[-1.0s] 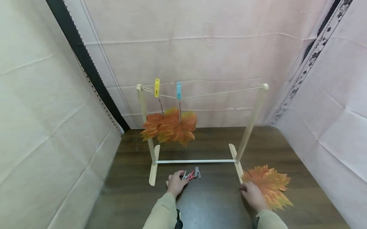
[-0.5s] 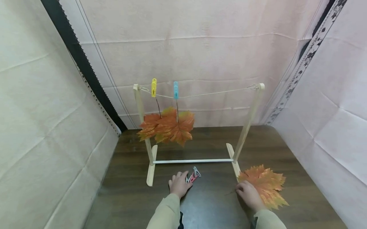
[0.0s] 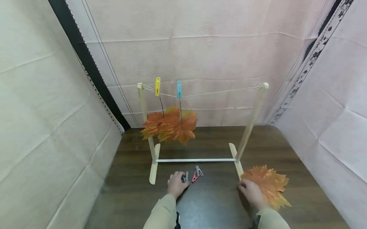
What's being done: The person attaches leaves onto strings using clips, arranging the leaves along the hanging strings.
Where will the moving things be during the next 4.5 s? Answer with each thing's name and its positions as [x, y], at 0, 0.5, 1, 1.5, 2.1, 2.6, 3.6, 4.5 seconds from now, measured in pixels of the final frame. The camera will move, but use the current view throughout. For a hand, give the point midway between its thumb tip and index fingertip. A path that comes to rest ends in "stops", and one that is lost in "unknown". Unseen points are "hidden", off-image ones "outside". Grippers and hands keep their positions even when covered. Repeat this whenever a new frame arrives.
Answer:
grey clothespin: [186, 177] [184, 176] [184, 170] [185, 164] [190, 158] [189, 151] [196, 127] [196, 100]
orange maple leaf: [264, 184] [263, 185] [258, 187] [250, 187] [239, 184] [233, 179] [221, 161] [213, 149]
left hand: [186, 179] [183, 174] [183, 166] [185, 162] [190, 154] [190, 147] [195, 121] [195, 94]
right hand: [237, 187] [237, 184] [237, 176] [236, 170] [234, 161] [231, 155] [224, 138] [217, 127]

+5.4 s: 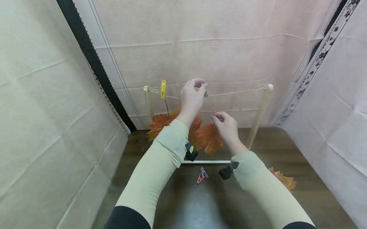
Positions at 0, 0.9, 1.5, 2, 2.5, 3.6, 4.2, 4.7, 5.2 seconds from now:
orange maple leaf: [209, 138] [202, 130] stops
left hand: [204, 82] [206, 84] [208, 86] [206, 87] [206, 98] [201, 128] [195, 140] [195, 148] [194, 157]
right hand: [212, 116] [204, 107] [204, 108] [206, 109] [212, 115] [219, 129] [224, 140] [229, 149] [235, 159]

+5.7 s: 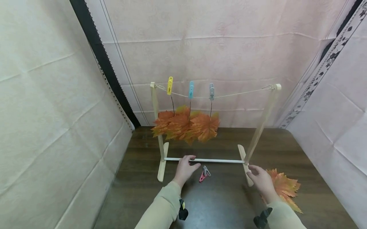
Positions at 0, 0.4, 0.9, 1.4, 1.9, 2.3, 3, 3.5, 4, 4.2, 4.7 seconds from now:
pink clothespin: [202, 177] [202, 177] [202, 177] [202, 177] [202, 182] [202, 183] [199, 176] [197, 171] [201, 163] [202, 160] [204, 151]
orange maple leaf: [283, 185] [283, 185] [283, 185] [283, 185] [278, 187] [270, 196] [270, 194] [263, 193] [257, 190] [257, 188] [253, 181]
left hand: [197, 161] [198, 168] [201, 175] [202, 181] [200, 187] [201, 182] [199, 179] [198, 171] [201, 162] [203, 160] [205, 151]
right hand: [246, 169] [251, 179] [253, 185] [252, 190] [249, 195] [238, 191] [240, 183] [241, 175] [243, 167] [243, 165] [243, 159]

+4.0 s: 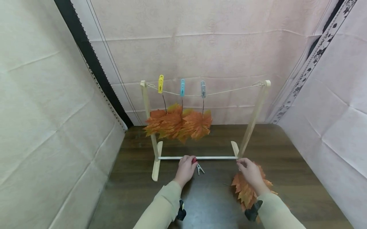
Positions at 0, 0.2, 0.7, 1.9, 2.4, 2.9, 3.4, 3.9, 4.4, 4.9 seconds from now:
pink clothespin: [194, 160] [196, 158] [197, 149] [205, 126] [209, 115] [213, 100] [218, 87] [222, 83] [224, 87] [223, 88]
orange maple leaf: [247, 185] [246, 184] [242, 176] [230, 162] [225, 154] [222, 145] [219, 138] [220, 130] [220, 128] [221, 127]
left hand: [195, 160] [197, 158] [199, 148] [204, 122] [208, 111] [212, 97] [217, 83] [222, 78] [223, 81] [223, 82]
right hand: [236, 163] [236, 161] [236, 155] [232, 140] [231, 131] [229, 122] [227, 115] [225, 108] [222, 105] [222, 103]

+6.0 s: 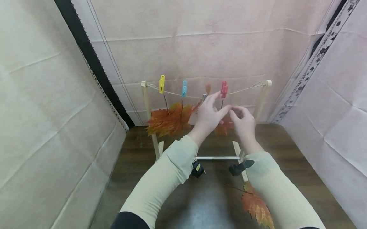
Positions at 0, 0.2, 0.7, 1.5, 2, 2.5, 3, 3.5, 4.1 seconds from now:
left hand: [224, 98] [225, 102] [225, 111] [217, 133] [209, 144] [206, 158] [205, 167] [206, 173] [202, 176]
right hand: [229, 108] [231, 111] [233, 115] [235, 131] [234, 144] [235, 156] [236, 169] [235, 177] [236, 181]

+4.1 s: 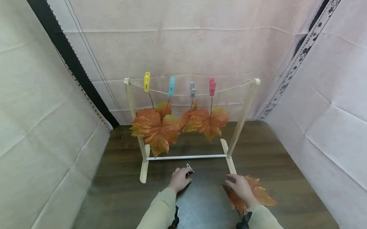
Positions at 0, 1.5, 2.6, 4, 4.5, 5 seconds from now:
grey clothespin: [190, 169] [188, 176] [185, 174] [207, 142] [209, 136] [213, 118]
orange maple leaf: [253, 194] [253, 194] [248, 197] [225, 166] [223, 156] [223, 147]
left hand: [191, 175] [188, 177] [183, 175] [204, 141] [207, 131] [211, 115]
right hand: [224, 178] [226, 187] [223, 185] [231, 148] [232, 139] [232, 130]

